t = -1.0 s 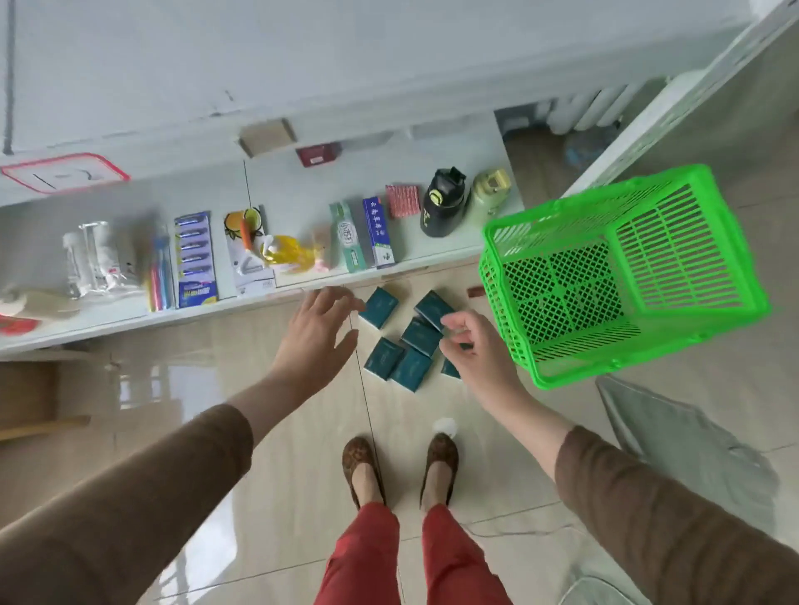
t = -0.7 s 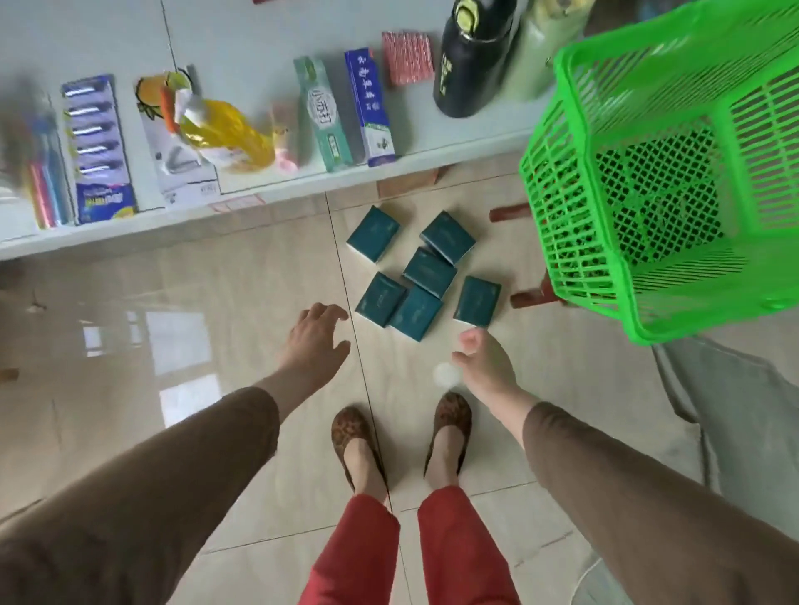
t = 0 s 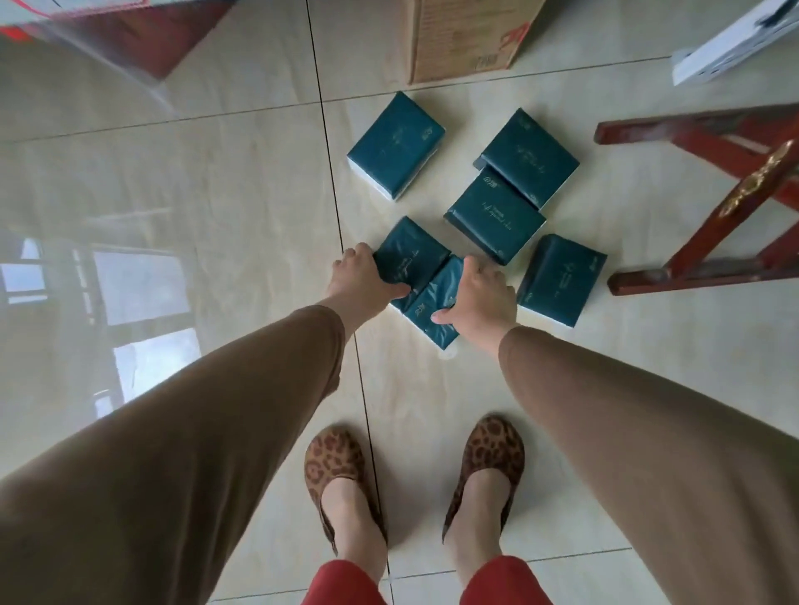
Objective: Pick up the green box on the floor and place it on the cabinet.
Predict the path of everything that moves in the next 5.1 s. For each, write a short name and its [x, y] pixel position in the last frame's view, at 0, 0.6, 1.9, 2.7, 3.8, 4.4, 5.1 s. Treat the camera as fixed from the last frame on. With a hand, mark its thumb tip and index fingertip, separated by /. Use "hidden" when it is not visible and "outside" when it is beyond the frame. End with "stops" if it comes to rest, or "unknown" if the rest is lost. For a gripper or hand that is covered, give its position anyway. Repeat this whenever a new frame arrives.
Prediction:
dark green box: [494, 216] [494, 216] [494, 216] [494, 216] [494, 216] [477, 262] hidden
dark green box: [562, 279] [562, 279] [562, 279] [562, 279] [562, 279] [540, 297] hidden
left hand: [408, 289]/[373, 262] [180, 476]/[31, 294] unknown
right hand: [433, 315]/[467, 270] [723, 599]/[796, 371] unknown

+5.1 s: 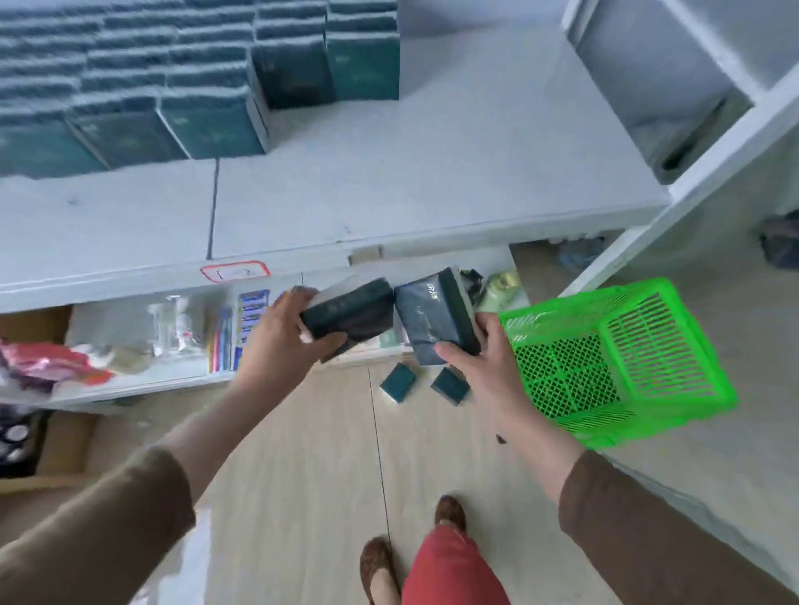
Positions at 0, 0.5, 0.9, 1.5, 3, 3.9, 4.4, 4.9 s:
dark green box: [350, 316] [329, 120] [299, 86] [300, 88] hidden hidden [293, 88] [293, 88]
dark green box: [437, 316] [430, 124] [381, 92] [372, 88] hidden hidden [369, 81] [369, 81]
dark green box: [398, 382] [398, 382] [398, 382] [398, 382] [402, 386] [390, 385] [349, 190] [295, 106]
dark green box: [451, 385] [451, 385] [451, 385] [451, 385] [446, 384] [451, 384] [462, 182] [393, 104]
left hand: [341, 338]/[322, 302] [314, 129]/[293, 86] [286, 97]/[265, 53] [289, 94]/[260, 47] [394, 383]/[417, 371] [383, 396]/[373, 369] [329, 207]/[313, 171] [278, 115]/[270, 79]
right hand: [436, 354]/[459, 327] [442, 141]/[459, 106] [395, 94]/[402, 64] [385, 95]/[396, 50] [450, 390]/[461, 376] [454, 406]/[472, 389] [475, 211]/[500, 172] [408, 119]/[421, 88]

